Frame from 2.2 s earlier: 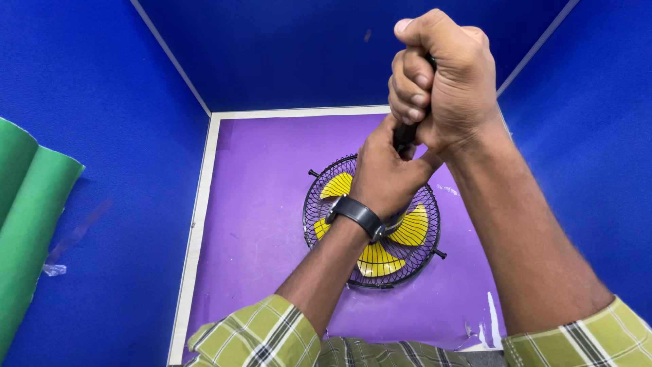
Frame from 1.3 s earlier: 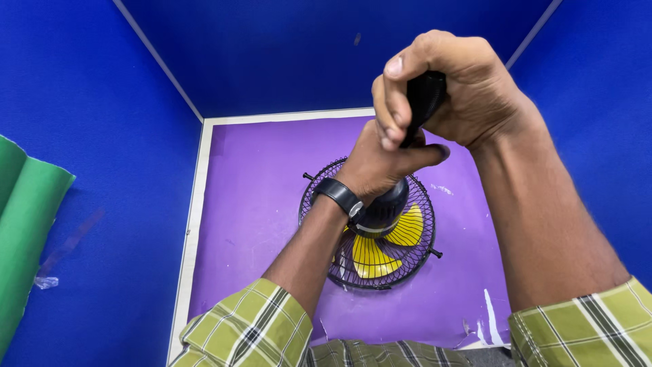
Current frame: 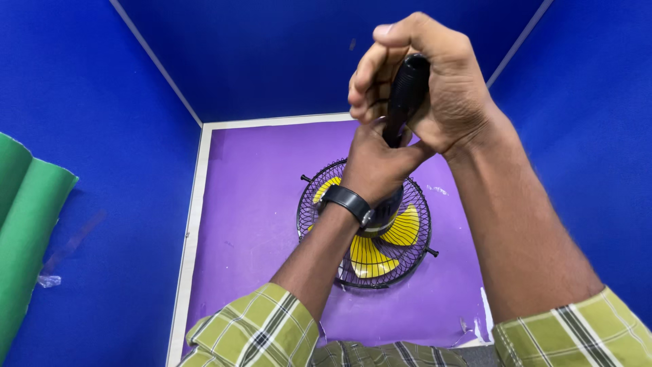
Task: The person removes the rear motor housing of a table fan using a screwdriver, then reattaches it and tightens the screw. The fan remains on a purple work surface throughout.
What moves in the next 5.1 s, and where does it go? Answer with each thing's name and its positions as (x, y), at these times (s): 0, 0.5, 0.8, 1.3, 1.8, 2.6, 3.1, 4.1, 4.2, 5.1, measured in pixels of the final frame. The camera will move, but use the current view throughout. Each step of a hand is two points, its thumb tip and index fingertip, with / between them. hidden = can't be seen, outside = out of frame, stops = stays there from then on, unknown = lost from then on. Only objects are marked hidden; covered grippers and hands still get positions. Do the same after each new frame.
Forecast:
black-handled screwdriver: (394, 131) (391, 134) (392, 124) (400, 127) (390, 139) (390, 123) (385, 131) (378, 140) stops
left hand: (434, 138)/(416, 130) (429, 141)/(416, 139) (436, 144)/(397, 116) (438, 142)/(422, 122) (427, 154)/(412, 160) (388, 170)/(379, 164) (372, 171)/(370, 165) (362, 170)/(362, 171) (363, 172)/(366, 172) (366, 177)/(367, 173)
right hand: (393, 33)/(368, 81) (388, 45)/(406, 89) (428, 25)/(407, 67) (416, 29)/(389, 62) (384, 40)/(419, 78) (395, 19)/(385, 64) (407, 123)/(379, 101) (395, 153)/(381, 118) (386, 135)/(373, 124) (372, 156)/(385, 123)

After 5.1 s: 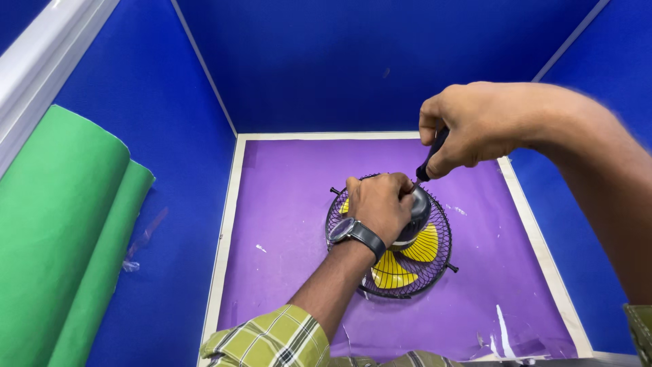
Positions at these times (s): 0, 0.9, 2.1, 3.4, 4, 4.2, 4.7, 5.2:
black-handled screwdriver: (430, 163) (431, 147) (433, 157) (452, 157) (448, 160) (448, 160) (454, 162) (471, 147)
black motor housing with white stripe: (407, 214) (407, 214) (407, 214) (407, 214) (407, 214) (407, 214) (407, 214) (434, 205)
small silver screw: hidden (413, 195) (414, 202) (432, 203) (430, 204) (430, 203) (433, 204) hidden
left hand: (411, 196)/(411, 193) (426, 224)/(397, 190) (427, 228)/(395, 196) (440, 230)/(392, 186) (442, 235)/(395, 189) (443, 236)/(394, 188) (445, 234)/(396, 189) (452, 204)/(434, 182)
right hand: (429, 178)/(439, 149) (436, 127)/(451, 109) (441, 136)/(456, 126) (452, 137)/(463, 113) (452, 143)/(452, 114) (442, 141)/(470, 107) (445, 136)/(459, 113) (437, 136)/(450, 166)

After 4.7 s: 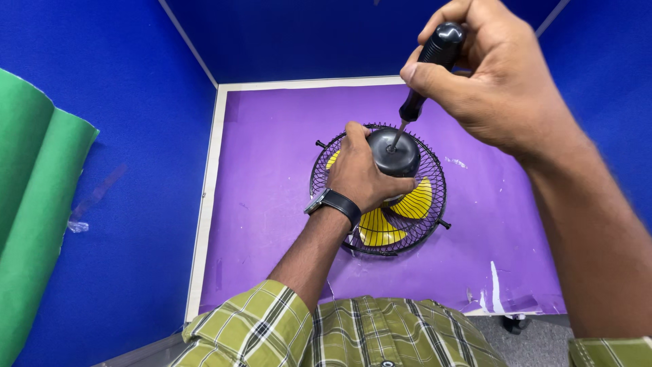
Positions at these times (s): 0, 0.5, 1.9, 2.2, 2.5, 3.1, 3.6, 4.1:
black-handled screwdriver: (416, 100) (446, 85) (496, 125) (467, 146) (453, 154) (417, 161) (446, 156) (475, 133)
black motor housing with white stripe: (391, 162) (409, 153) (397, 145) (340, 140) (313, 154) (316, 154) (323, 141) (383, 148)
small silver screw: (391, 149) hidden hidden hidden hidden hidden hidden (430, 128)
left hand: (414, 185)/(368, 136) (426, 152)/(410, 129) (419, 164)/(363, 120) (328, 132)/(314, 133) (292, 149)/(298, 153) (297, 151)/(303, 153) (323, 132)/(290, 131) (413, 171)/(353, 126)
right hand: (407, 67)/(424, 37) (410, 72)/(421, 108) (467, 113)/(472, 133) (442, 136)/(440, 152) (427, 148)/(426, 159) (397, 165)/(396, 165) (417, 151)/(412, 154) (440, 130)/(445, 122)

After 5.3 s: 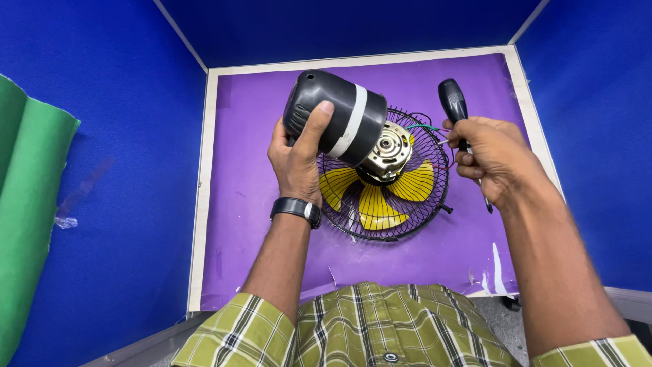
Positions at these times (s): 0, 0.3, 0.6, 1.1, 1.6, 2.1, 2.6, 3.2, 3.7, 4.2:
black-handled screwdriver: (465, 141) (478, 143) (458, 130) (430, 84) (423, 109) (450, 109) (477, 117) (448, 185) (482, 177) (470, 178)
black motor housing with white stripe: (335, 117) (332, 124) (347, 131) (350, 143) (308, 109) (340, 67) (360, 66) (449, 82) (517, 70) (496, 81)
small silver screw: (444, 142) (456, 144) (444, 120) (408, 82) (402, 118) (423, 118) hidden hidden hidden hidden
left hand: (325, 112)/(310, 106) (324, 122)/(309, 116) (342, 128)/(323, 116) (354, 144)/(324, 122) (278, 109)/(292, 98) (311, 57)/(319, 54) (357, 59)/(334, 49) (427, 77)/(413, 66) (407, 154)/(392, 121) (413, 157)/(405, 141)
right hand: (452, 138)/(448, 133) (463, 138)/(464, 134) (451, 117)/(448, 117) (418, 73)/(418, 66) (411, 108)/(409, 98) (429, 111)/(437, 100) (466, 104)/(466, 96) (509, 74)/(450, 102) (548, 82)/(507, 106) (526, 84)/(491, 110)

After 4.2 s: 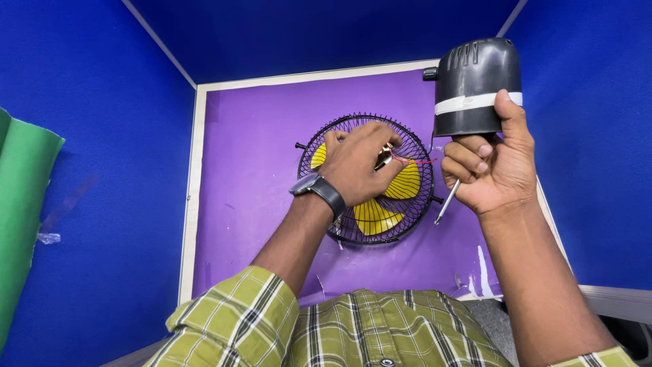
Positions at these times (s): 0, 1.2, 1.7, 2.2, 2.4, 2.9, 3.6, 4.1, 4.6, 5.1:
black-handled screwdriver: (458, 181) (421, 183) (427, 172) (394, 200) (386, 214) (383, 219) (423, 200) (434, 205) (433, 181) (434, 164)
black motor housing with white stripe: (478, 88) (429, 99) (455, 88) (379, 115) (383, 124) (387, 122) (386, 147) (376, 150) (373, 150) (343, 166)
left hand: (402, 164)/(395, 148) (384, 181)/(379, 164) (385, 154)/(376, 160) (370, 159)/(343, 148) (365, 170)/(349, 155) (409, 131)/(363, 108) (403, 178)/(359, 128) (394, 185)/(352, 137) (389, 182)/(335, 135) (417, 169)/(401, 149)
right hand: (506, 90)/(474, 116) (443, 107)/(423, 122) (462, 96)/(440, 113) (384, 127)/(387, 150) (384, 142)/(382, 160) (379, 152)/(381, 166) (429, 155)/(415, 171) (422, 178)/(424, 179) (421, 174)/(423, 162) (420, 147)/(413, 143)

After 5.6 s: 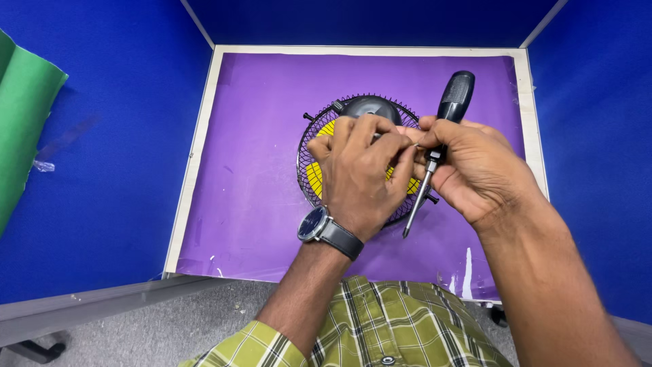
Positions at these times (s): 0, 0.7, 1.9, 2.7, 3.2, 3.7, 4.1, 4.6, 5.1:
black-handled screwdriver: (438, 148) (425, 95) (448, 135) (488, 184) (438, 120) (505, 104) (541, 86) (495, 135) hidden
black motor housing with white stripe: (369, 118) (369, 118) (369, 118) (369, 118) (427, 111) (473, 95) (484, 79) (456, 104) hidden
table fan with yellow blades and black cage: (364, 163) (364, 163) (364, 163) (364, 163) (416, 136) (437, 124) (444, 97) (441, 64) (412, 81)
small silver screw: (414, 144) (381, 110) (402, 120) (417, 119) hidden hidden hidden hidden hidden
left hand: (412, 151)/(407, 147) (373, 138)/(357, 100) (404, 156)/(385, 108) (334, 115)/(295, 137) (310, 122)/(346, 166) (342, 121)/(390, 142) (345, 99)/(395, 124) (447, 154)/(378, 56) (457, 164)/(403, 68)
right hand: (424, 124)/(420, 119) (389, 100)/(402, 84) (408, 117)/(425, 115) (467, 154)/(470, 167) (387, 137)/(432, 95) (455, 102)/(498, 96) (495, 71)/(531, 67) (470, 111)/(458, 108) (411, 132)/(382, 124)

